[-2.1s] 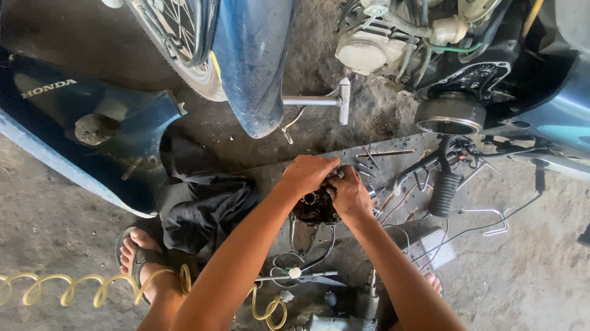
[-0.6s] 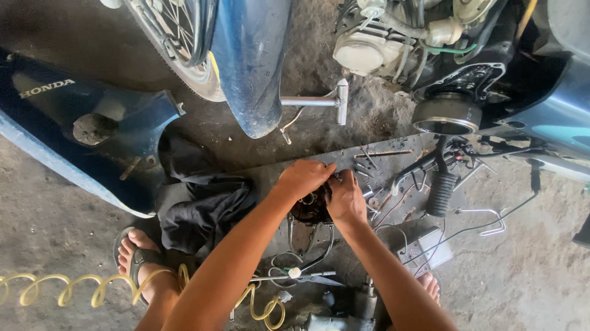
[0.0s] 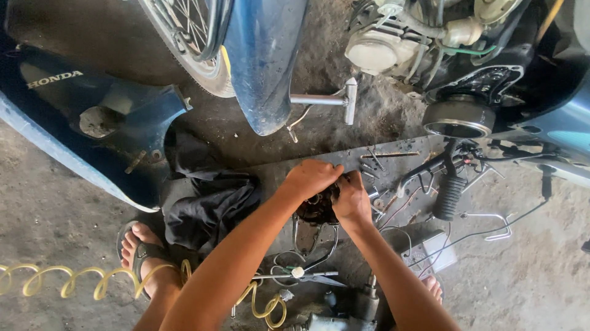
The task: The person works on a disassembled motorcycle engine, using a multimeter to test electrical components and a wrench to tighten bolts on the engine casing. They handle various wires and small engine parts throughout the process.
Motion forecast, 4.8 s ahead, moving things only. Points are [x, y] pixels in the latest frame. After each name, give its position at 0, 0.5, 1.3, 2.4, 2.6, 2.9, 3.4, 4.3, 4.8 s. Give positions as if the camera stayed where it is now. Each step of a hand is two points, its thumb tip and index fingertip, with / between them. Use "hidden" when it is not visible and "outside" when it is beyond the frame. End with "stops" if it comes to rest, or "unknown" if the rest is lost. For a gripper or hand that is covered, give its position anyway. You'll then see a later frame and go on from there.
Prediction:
left hand: [331, 177]/[332, 172] [328, 177]/[333, 169] [323, 177]/[333, 167] [319, 176]/[324, 172] stops

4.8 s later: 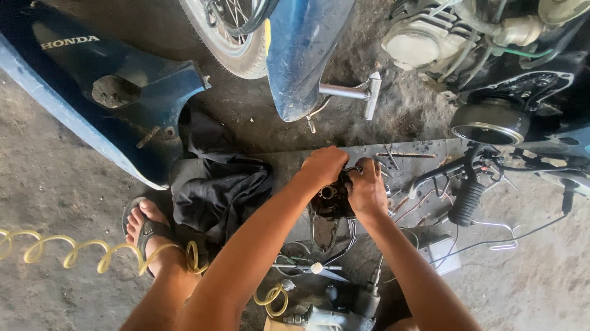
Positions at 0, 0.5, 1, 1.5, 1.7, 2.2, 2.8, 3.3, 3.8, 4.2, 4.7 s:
engine side cover with stator coil and wires: [331, 200] [332, 201] [332, 200] [332, 201] [332, 201] [330, 201] [343, 197] [350, 201] [348, 200] stops
left hand: [336, 168]/[339, 166] [333, 172]/[340, 166] [333, 177]/[336, 168] [336, 175]/[338, 169] [336, 178]/[339, 167] [335, 175]/[339, 167] [330, 180]/[315, 173] [334, 182]/[332, 162] [334, 180]/[330, 165] [331, 178]/[329, 166] [325, 178]/[322, 167]
right hand: [349, 185]/[349, 176] [351, 186]/[350, 176] [351, 184]/[349, 175] [353, 181]/[350, 174] [352, 181]/[349, 174] [349, 186]/[355, 173] [364, 183]/[363, 178] [345, 201]/[342, 187] stops

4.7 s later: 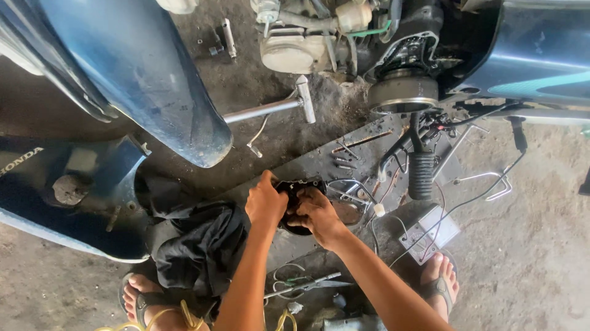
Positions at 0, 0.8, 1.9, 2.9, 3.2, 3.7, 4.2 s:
left hand: [279, 192]/[274, 182] [277, 192]/[276, 189] [274, 196]/[273, 188] [302, 200]/[289, 199] [299, 197]/[292, 191] [295, 200]/[294, 195] [275, 194]/[271, 191]
right hand: [300, 208]/[297, 193] [304, 199]/[301, 191] [291, 198]/[294, 188] [305, 196]/[310, 189] [304, 198]/[310, 191] [301, 198]/[305, 191] [303, 191]/[306, 192]

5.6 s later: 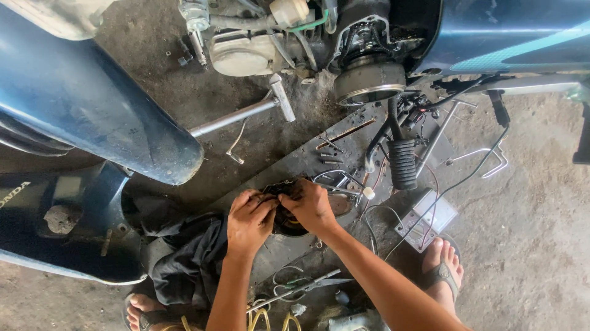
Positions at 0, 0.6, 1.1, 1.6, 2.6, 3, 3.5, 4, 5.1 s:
engine side cover with stator coil and wires: [294, 208] [294, 207] [294, 207] [290, 207] [290, 207] [290, 206] [285, 207] [278, 208] [278, 209]
left hand: [272, 205]/[274, 202] [271, 200]/[272, 197] [261, 205]/[258, 195] [272, 208]/[255, 193] [273, 204]/[256, 191] [270, 198]/[252, 186] [266, 193]/[258, 170] [264, 196]/[264, 184] [261, 194]/[259, 186]
right hand: [282, 196]/[292, 193] [280, 194]/[291, 188] [276, 199]/[286, 190] [273, 198]/[282, 193] [277, 196]/[282, 193] [276, 191]/[283, 187] [274, 191]/[284, 186] [271, 192]/[282, 187] [276, 194]/[274, 180]

